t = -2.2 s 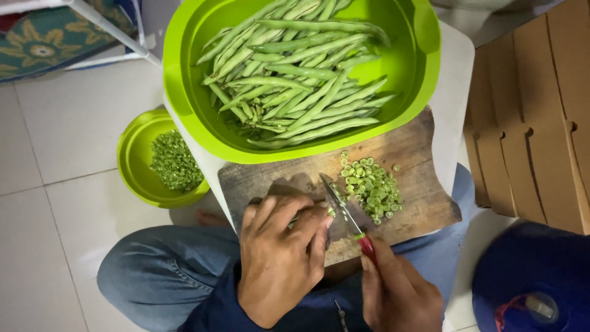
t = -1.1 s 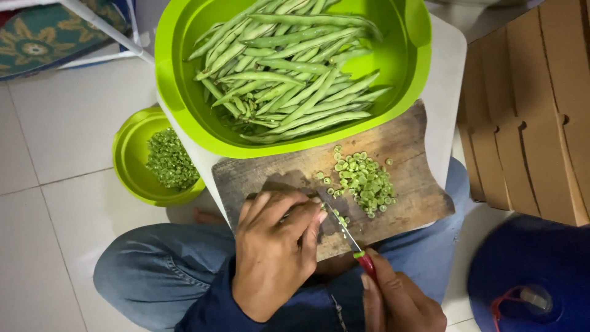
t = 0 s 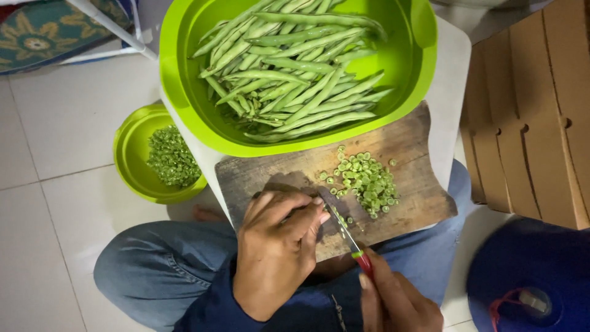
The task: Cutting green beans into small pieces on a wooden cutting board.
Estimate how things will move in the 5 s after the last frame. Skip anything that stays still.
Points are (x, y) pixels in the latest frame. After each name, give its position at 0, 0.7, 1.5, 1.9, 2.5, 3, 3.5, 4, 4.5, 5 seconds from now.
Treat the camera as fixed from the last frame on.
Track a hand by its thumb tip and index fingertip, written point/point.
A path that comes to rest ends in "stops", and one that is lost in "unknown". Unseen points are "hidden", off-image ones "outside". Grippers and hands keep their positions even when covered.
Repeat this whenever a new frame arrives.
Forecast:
small knife with red handle: (352, 245) (341, 226) (341, 225) (342, 226) (355, 244) (358, 250) (358, 253) (360, 254) (358, 248) (358, 246)
left hand: (321, 221)/(324, 211) (329, 224)/(316, 219) (325, 245)/(313, 214) (322, 229)/(322, 219) (321, 228)/(321, 218) (318, 225)/(318, 219) (319, 226)/(319, 218) (319, 228)/(320, 217) (318, 229)/(321, 219) (318, 225)/(320, 213)
right hand: (366, 280)/(369, 255) (357, 267)/(357, 238) (357, 267)/(361, 239) (357, 267)/(361, 237) (370, 279)/(373, 254) (381, 285)/(379, 259) (375, 287)/(378, 260) (379, 283)/(379, 264) (378, 283)/(376, 257) (377, 281)/(377, 259)

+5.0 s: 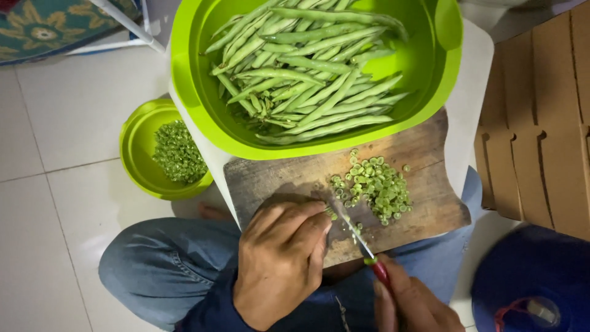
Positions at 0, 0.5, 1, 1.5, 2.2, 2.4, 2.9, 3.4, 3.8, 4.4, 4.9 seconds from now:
small knife with red handle: (363, 249) (365, 253) (361, 255) (358, 236) (346, 225) (357, 243) (349, 239) (356, 256) (350, 246) (356, 257) (341, 235)
left hand: (324, 229)/(328, 216) (322, 230)/(327, 221) (322, 234)/(327, 220) (323, 230)/(326, 225) (322, 231)/(325, 221) (322, 232)/(325, 220) (319, 235)/(326, 221) (316, 235)/(323, 223) stops
right hand: (381, 285)/(382, 263) (383, 288)/(385, 264) (381, 290)/(381, 263) (372, 271)/(375, 250) (362, 264)/(362, 238) (372, 277)/(375, 256) (365, 275)/(368, 249) (373, 291)/(377, 266) (367, 281)/(365, 256) (373, 295)/(377, 268) (356, 273)/(362, 247)

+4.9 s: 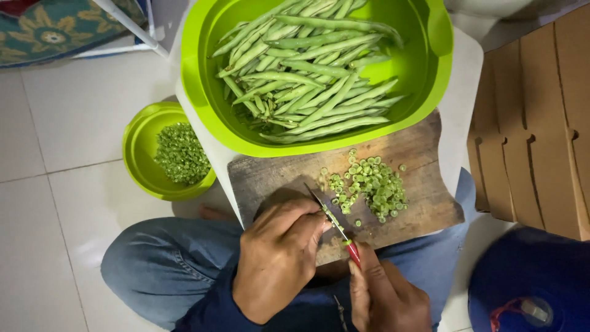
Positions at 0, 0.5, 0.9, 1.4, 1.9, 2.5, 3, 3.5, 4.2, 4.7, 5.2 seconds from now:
small knife with red handle: (341, 232) (343, 229) (354, 233) (350, 236) (357, 243) (357, 249) (346, 228) (357, 251) (356, 247) (346, 235) (376, 207)
right hand: (356, 270)/(362, 243) (359, 270)/(361, 243) (369, 272)/(370, 245) (365, 275)/(368, 247) (376, 278)/(378, 252) (377, 284)/(376, 259) (360, 265)/(361, 240) (376, 286)/(377, 261) (374, 283)/(377, 259) (360, 272)/(361, 247) (388, 244)/(393, 219)

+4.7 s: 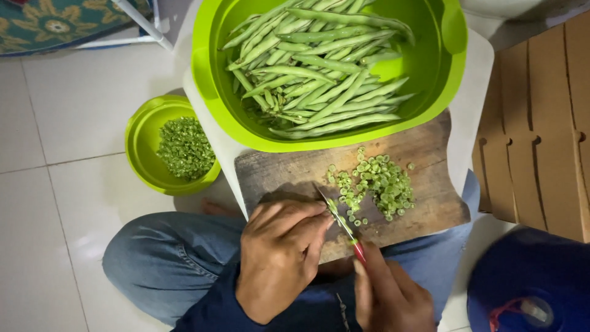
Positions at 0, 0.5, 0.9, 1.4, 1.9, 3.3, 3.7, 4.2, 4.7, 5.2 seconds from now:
small knife with red handle: (348, 232) (379, 205) (402, 211) (414, 205) (442, 224) (443, 244) (383, 241) (368, 245) (351, 246) (361, 269)
small bunch of green beans: (313, 215) (313, 218) (314, 221) (313, 241) (313, 241) (313, 241) (322, 232) (312, 216) stops
left hand: (326, 229)/(330, 217) (328, 221)/(331, 214) (345, 232)/(334, 212) (409, 277)/(448, 208) (412, 270)/(432, 183) (395, 238)/(426, 194) (346, 216)/(332, 212) (322, 229)/(317, 223) (320, 231)/(322, 221) (319, 234)/(316, 235)
right hand: (362, 270)/(364, 244) (390, 242)/(396, 217) (415, 253)/(423, 228) (438, 243)/(447, 224) (459, 262)/(476, 246) (462, 284)/(463, 272) (405, 279)/(405, 265) (385, 276)/(388, 263) (364, 286)/(369, 258) (385, 322)/(378, 282)

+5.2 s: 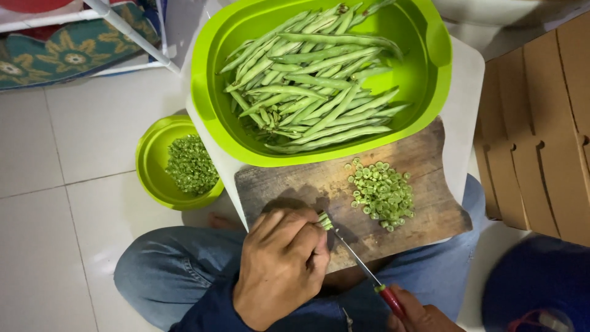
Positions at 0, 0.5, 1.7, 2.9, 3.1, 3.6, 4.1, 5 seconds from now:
small knife with red handle: (372, 278) (361, 260) (358, 242) (356, 263) (359, 265) (352, 249) (351, 253) (343, 243)
left hand: (322, 241)/(319, 242) (325, 237)/(322, 238) (323, 238)/(323, 229) stops
right hand: (398, 331)/(389, 290) (379, 293)/(383, 269) (376, 280)/(376, 256) (376, 296)/(377, 271) (379, 299)/(378, 276) (368, 287)/(372, 265) (367, 288)/(366, 265) (362, 283)/(359, 256)

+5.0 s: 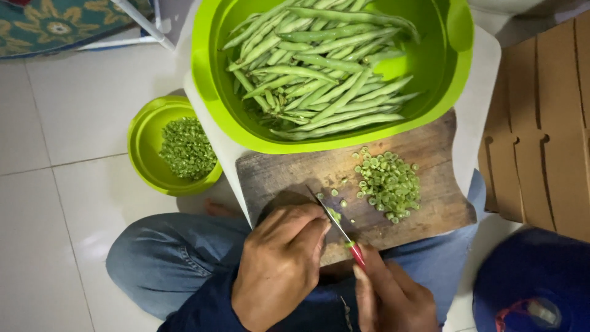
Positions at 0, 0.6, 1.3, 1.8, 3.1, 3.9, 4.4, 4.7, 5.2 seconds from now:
small knife with red handle: (344, 235) (384, 220) (357, 244) (358, 243) (361, 232) (362, 247) (360, 251) (360, 253) (361, 246)
right hand: (363, 276)/(361, 249) (395, 261)/(400, 236) (374, 282)/(377, 256) (373, 279)/(377, 256) (375, 267)/(377, 247) (379, 283)/(380, 257) (380, 284)/(378, 261) (378, 285)/(378, 262) (381, 283)/(380, 257)

